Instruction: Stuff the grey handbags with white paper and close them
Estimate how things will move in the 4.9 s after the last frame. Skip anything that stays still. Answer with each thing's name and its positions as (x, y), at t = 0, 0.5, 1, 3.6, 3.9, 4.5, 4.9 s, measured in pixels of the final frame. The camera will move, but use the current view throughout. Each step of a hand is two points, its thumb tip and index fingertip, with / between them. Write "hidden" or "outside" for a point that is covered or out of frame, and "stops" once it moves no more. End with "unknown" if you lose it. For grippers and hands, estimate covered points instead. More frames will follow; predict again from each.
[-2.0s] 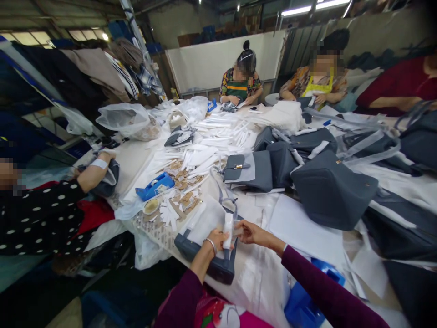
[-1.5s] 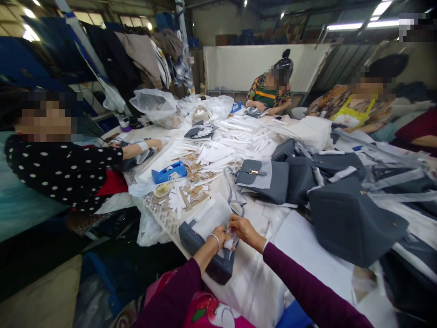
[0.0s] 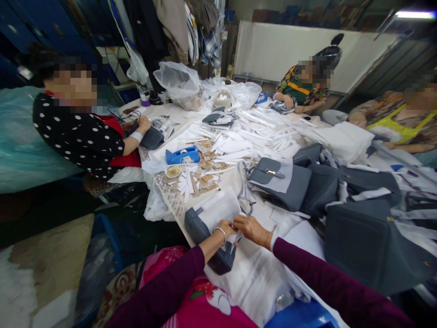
grey handbag with white foam-covered flap: (212, 231) (213, 230) (217, 224) (213, 221) (214, 222) (218, 222) (219, 223)
small white paper wrap: (233, 235) (236, 232) (245, 225) (239, 217) (242, 220) (245, 222) (249, 222)
right hand: (236, 229)/(234, 232) (254, 235)/(234, 226) (300, 261)/(299, 249) (239, 226)/(241, 226) (247, 237)/(246, 231) (243, 230)/(245, 223) (244, 227)/(248, 224)

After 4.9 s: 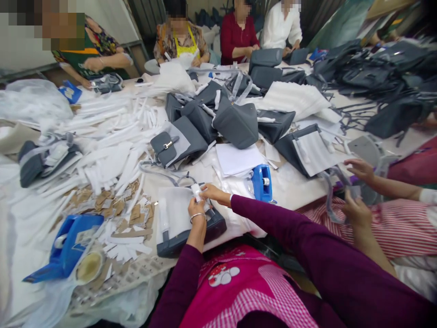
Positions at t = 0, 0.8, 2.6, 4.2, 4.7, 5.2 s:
grey handbag with white foam-covered flap: (188, 221) (189, 221) (178, 235) (184, 232) stops
grey bag strap in translucent sleeve: (163, 173) (163, 173) (154, 173) (141, 132) (157, 214) (162, 216)
left hand: (204, 199)/(201, 197) (206, 202)/(203, 197) (145, 168)/(140, 169) (153, 167)/(151, 169) unknown
right hand: (202, 197)/(201, 193) (204, 197)/(204, 193) (193, 232)/(191, 227) (104, 156)/(81, 132) (139, 213)/(120, 204) (146, 222)/(151, 215)

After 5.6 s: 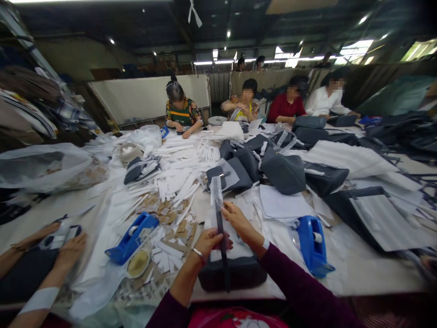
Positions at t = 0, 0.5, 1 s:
grey bag strap in translucent sleeve: (220, 219) (204, 204) (216, 208)
left hand: (225, 234)/(227, 235) (214, 221)/(214, 220) (221, 224)/(222, 218)
right hand: (222, 209)/(220, 208) (228, 226)/(225, 235) (227, 228)/(223, 231)

